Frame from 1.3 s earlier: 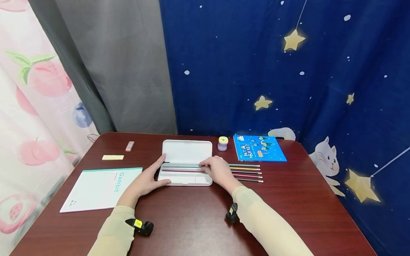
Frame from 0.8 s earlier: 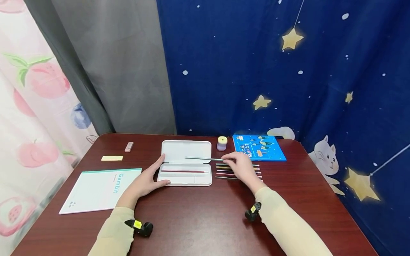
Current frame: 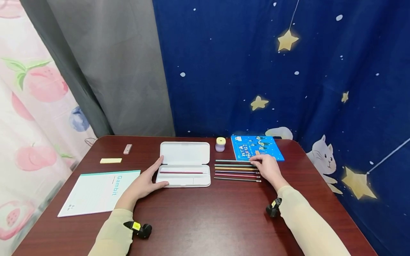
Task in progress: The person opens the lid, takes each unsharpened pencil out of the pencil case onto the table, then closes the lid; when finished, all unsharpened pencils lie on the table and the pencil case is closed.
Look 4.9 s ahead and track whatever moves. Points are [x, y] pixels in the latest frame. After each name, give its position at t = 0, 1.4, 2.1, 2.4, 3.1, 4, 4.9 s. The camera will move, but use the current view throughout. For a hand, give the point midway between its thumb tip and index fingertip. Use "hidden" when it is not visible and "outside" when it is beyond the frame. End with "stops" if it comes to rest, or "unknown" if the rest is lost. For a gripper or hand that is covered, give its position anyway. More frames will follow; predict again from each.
red unsharpened pencil: [181, 172] [181, 172] [181, 172] [182, 172] [186, 181] [196, 174] [234, 182]
right hand: [248, 161] [226, 155] [196, 169] [195, 172] [200, 171] [209, 171] [246, 183]

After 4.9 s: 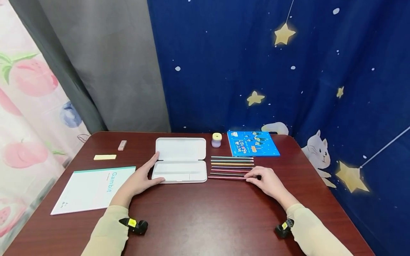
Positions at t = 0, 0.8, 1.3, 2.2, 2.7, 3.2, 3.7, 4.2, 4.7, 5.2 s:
yellow unsharpened pencil: hidden hidden hidden hidden [178, 170] [177, 168] [191, 163] [221, 174] [229, 183] [229, 184]
right hand: [242, 179] [243, 180] [221, 161] [188, 167] [187, 168] [188, 168] [205, 165] [233, 176] [240, 185] [238, 182]

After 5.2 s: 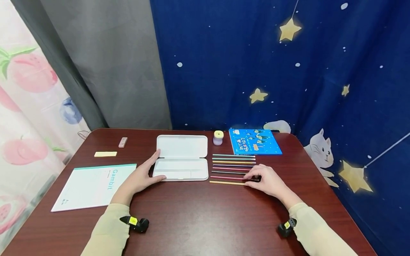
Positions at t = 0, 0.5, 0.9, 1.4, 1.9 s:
white pencil case with hinged lid: [181, 158] [181, 158] [181, 158] [180, 162] [180, 169]
right hand: [240, 181] [210, 156] [203, 153] [204, 163] [203, 183]

